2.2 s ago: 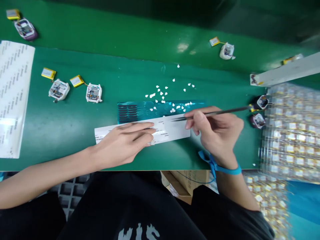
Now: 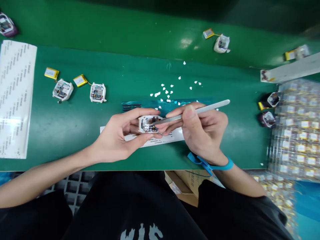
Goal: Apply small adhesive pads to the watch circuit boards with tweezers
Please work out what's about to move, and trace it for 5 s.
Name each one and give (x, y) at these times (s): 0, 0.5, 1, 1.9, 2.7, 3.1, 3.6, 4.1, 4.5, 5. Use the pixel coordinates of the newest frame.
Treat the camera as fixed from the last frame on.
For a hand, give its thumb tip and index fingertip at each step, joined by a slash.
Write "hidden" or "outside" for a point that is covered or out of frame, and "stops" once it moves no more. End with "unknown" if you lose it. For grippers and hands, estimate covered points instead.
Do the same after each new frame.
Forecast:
metal tweezers: (190, 113) (189, 113) (187, 116) (166, 104) (205, 107) (194, 138) (167, 139) (165, 141) (165, 139) (162, 140)
white watch case with battery: (149, 124) (149, 125) (148, 126) (138, 117) hidden (150, 108) (136, 102) (133, 105) (130, 103) (133, 102)
left hand: (153, 136)/(161, 114) (152, 135)/(160, 116) (147, 128)/(157, 116) (134, 115)/(139, 112) (128, 94)/(139, 94) (139, 104)/(140, 108) (133, 103)/(125, 108) (134, 104)/(123, 111) (132, 103)/(126, 111) (135, 103)/(128, 107)
right hand: (185, 106)/(168, 115) (179, 108)/(164, 119) (176, 111)/(162, 119) (157, 106)/(148, 111) (188, 99)/(186, 91) (177, 130)/(168, 128) (158, 132)/(150, 131) (158, 136)/(145, 135) (159, 132)/(147, 129) (157, 134)/(144, 133)

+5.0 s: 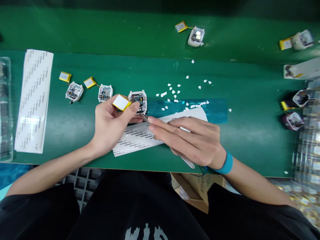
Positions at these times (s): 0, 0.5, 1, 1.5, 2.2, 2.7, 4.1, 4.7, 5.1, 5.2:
metal tweezers: (167, 140) (178, 138) (179, 131) (180, 130) (188, 135) (176, 146) (188, 136) (178, 141) (182, 128) (178, 134)
white watch case with battery: (138, 102) (139, 101) (105, 28) (55, 29) stops
white watch case with battery: (196, 37) (196, 37) (196, 37) (209, 26) (179, 118) (159, 121) (160, 128) stops
left hand: (141, 103)/(134, 107) (144, 104)/(137, 96) (110, 38)/(101, 23) (188, 37)/(188, 14) (172, 114)/(164, 105) (163, 119)/(161, 115) (167, 127)/(169, 123) (164, 126)/(166, 125) (162, 124)/(164, 118) (160, 123)/(163, 116)
right hand: (163, 134)/(149, 133) (165, 129)/(154, 126) (171, 123)/(167, 118) (172, 126)/(170, 119) (167, 126)/(174, 110) (169, 125)/(165, 124) (173, 119)/(168, 115) (176, 122)/(164, 117) (183, 114)/(166, 104) (178, 122)/(165, 113)

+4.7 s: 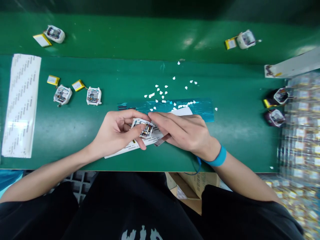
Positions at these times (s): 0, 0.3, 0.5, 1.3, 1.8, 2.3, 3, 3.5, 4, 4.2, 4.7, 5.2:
metal tweezers: (163, 140) (167, 128) (163, 133) (165, 131) (177, 110) (208, 125) (208, 132) (195, 108) (188, 111) (188, 110) (186, 111) (217, 113)
white watch case with battery: (143, 128) (142, 126) (143, 126) (143, 128) (147, 129) (157, 145) (158, 146) (149, 123) (148, 124) (148, 124) (147, 125) (136, 112)
white printed adhesive sheet: (153, 136) (153, 136) (153, 136) (153, 136) (153, 136) (146, 131) (147, 135) stops
left hand: (149, 126)/(151, 125) (147, 124)/(149, 119) (145, 123)/(148, 117) (144, 127)/(141, 127) (151, 130)/(150, 123) (156, 144)/(161, 141) (157, 145)/(163, 143) (152, 133)/(159, 113) (152, 135)/(160, 115) (152, 136)/(159, 116) (152, 136)/(158, 116) (136, 114)/(145, 103)
right hand: (161, 122)/(149, 117) (168, 114)/(151, 105) (164, 122)/(150, 114) (156, 125)/(146, 121) (159, 116)/(154, 122) (203, 118)/(192, 125) (205, 127)/(196, 131) (181, 98)/(168, 113) (176, 106)/(165, 116) (173, 107)/(164, 116) (172, 107)/(164, 115) (185, 108)/(166, 106)

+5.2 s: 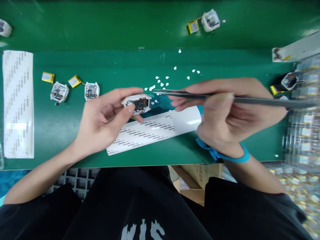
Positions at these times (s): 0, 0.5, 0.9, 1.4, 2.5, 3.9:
metal tweezers: (227, 99) (159, 100) (158, 103) (191, 106) (153, 137) (164, 133)
white watch case with battery: hidden (131, 108) (133, 111) hidden (110, 92) (108, 89)
left hand: (138, 107)/(147, 94) (125, 114)/(135, 110) (124, 116)/(138, 114) (118, 94)/(127, 95) (127, 100)/(115, 107) (131, 100)/(122, 97)
right hand: (190, 97)/(170, 96) (147, 104)/(138, 104) (149, 105)/(139, 104) (177, 96)/(162, 87) (146, 133)/(134, 134) (155, 128)/(140, 126)

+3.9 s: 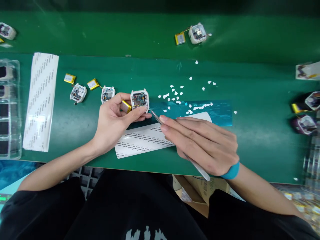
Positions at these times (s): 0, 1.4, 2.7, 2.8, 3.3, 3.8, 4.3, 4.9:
metal tweezers: (179, 144) (196, 135) (179, 148) (180, 147) (185, 146) (194, 131) (170, 149) (173, 146)
white watch case with battery: (140, 101) (74, 38) stops
white watch case with battery: (198, 33) hidden (150, 126) (150, 126) (153, 132) (152, 129) (152, 131) (154, 134)
right hand: (170, 137)/(155, 134) (187, 130)/(176, 117) (174, 130)/(160, 127) (173, 130)/(161, 128) (176, 128)/(164, 127) (189, 115)/(174, 105) (170, 135)/(162, 125) (171, 132)/(157, 127)

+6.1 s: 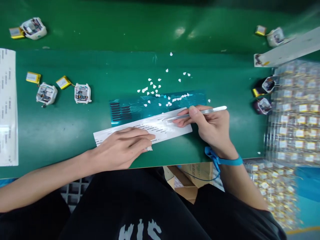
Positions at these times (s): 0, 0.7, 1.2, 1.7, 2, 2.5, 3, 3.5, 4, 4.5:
metal tweezers: (198, 113) (197, 113) (203, 107) (172, 114) (168, 115) (169, 117) (195, 99) (156, 105) (168, 102) (159, 130)
white watch case with battery: (148, 148) (147, 144) (150, 146) (135, 124) (134, 124) (134, 126) (112, 105) (122, 123) (127, 134) (111, 98)
left hand: (147, 147)/(151, 146) (144, 143)/(146, 143) (145, 144)/(151, 143) (139, 136)/(146, 114) (140, 137)/(144, 115) (132, 131)/(145, 114) (115, 110)/(120, 94) (116, 125)/(130, 121) (120, 125)/(130, 126) (113, 97)/(112, 100)
right hand: (187, 108)/(181, 123) (187, 109)/(178, 118) (198, 103)/(187, 108) (161, 109)/(147, 116) (161, 110)/(147, 117) (157, 114)/(146, 119) (173, 99)/(158, 96) (146, 107)/(136, 106) (155, 101)/(146, 96) (147, 129)/(137, 130)

